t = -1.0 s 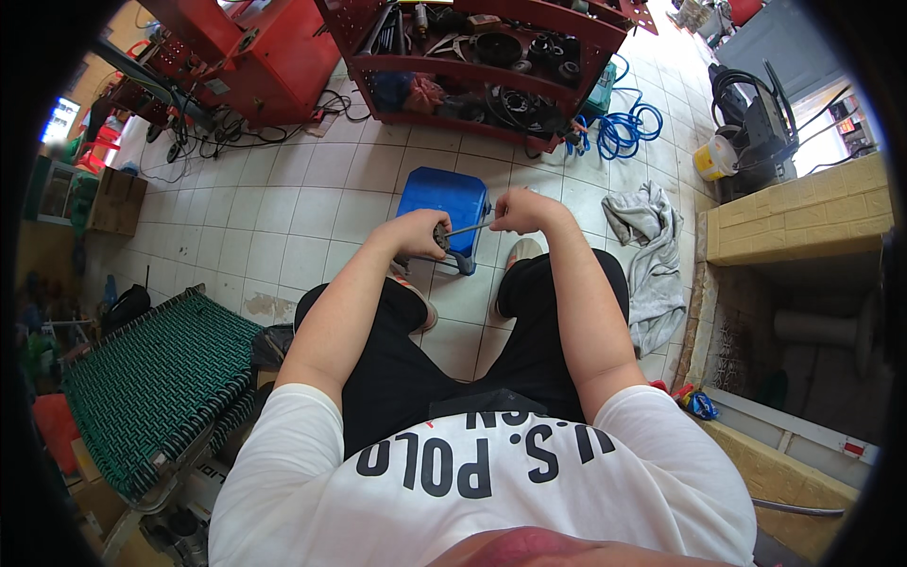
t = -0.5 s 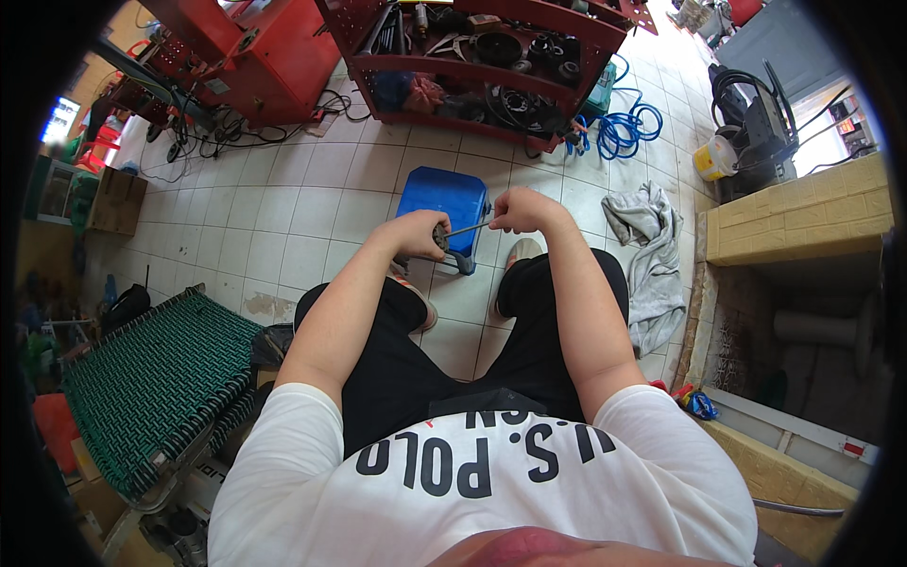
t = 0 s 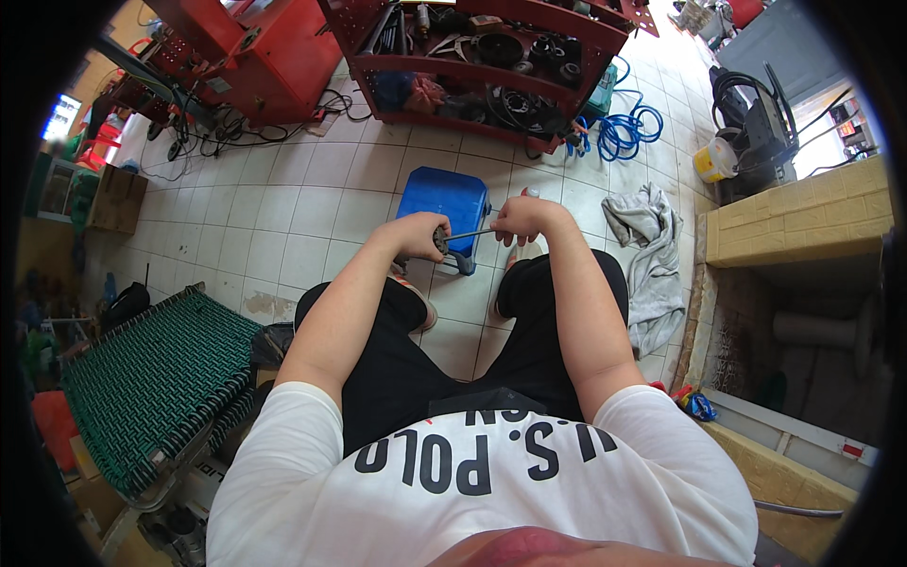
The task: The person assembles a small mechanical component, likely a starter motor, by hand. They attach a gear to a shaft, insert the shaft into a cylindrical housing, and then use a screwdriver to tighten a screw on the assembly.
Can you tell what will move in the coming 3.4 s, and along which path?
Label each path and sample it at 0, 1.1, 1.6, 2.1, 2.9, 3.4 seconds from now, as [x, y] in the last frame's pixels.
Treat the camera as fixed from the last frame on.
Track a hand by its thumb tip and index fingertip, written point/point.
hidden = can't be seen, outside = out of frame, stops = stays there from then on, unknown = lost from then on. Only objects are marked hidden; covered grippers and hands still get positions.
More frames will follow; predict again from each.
small round metal gear assembly: [441, 240] [441, 239] [441, 240] [442, 239] [439, 209] [434, 220]
thin metal shaft: [471, 234] [469, 233] [469, 234] [470, 233] [451, 191] hidden
left hand: [438, 262]/[445, 235] [439, 262]/[445, 236] [438, 263]/[445, 236] [440, 263]/[445, 236] [452, 228]/[440, 200] [444, 229]/[438, 206]
right hand: [491, 227]/[502, 240] [494, 232]/[501, 233] [493, 232]/[498, 237] [492, 229]/[497, 229] [453, 175]/[455, 177] [433, 183]/[434, 189]

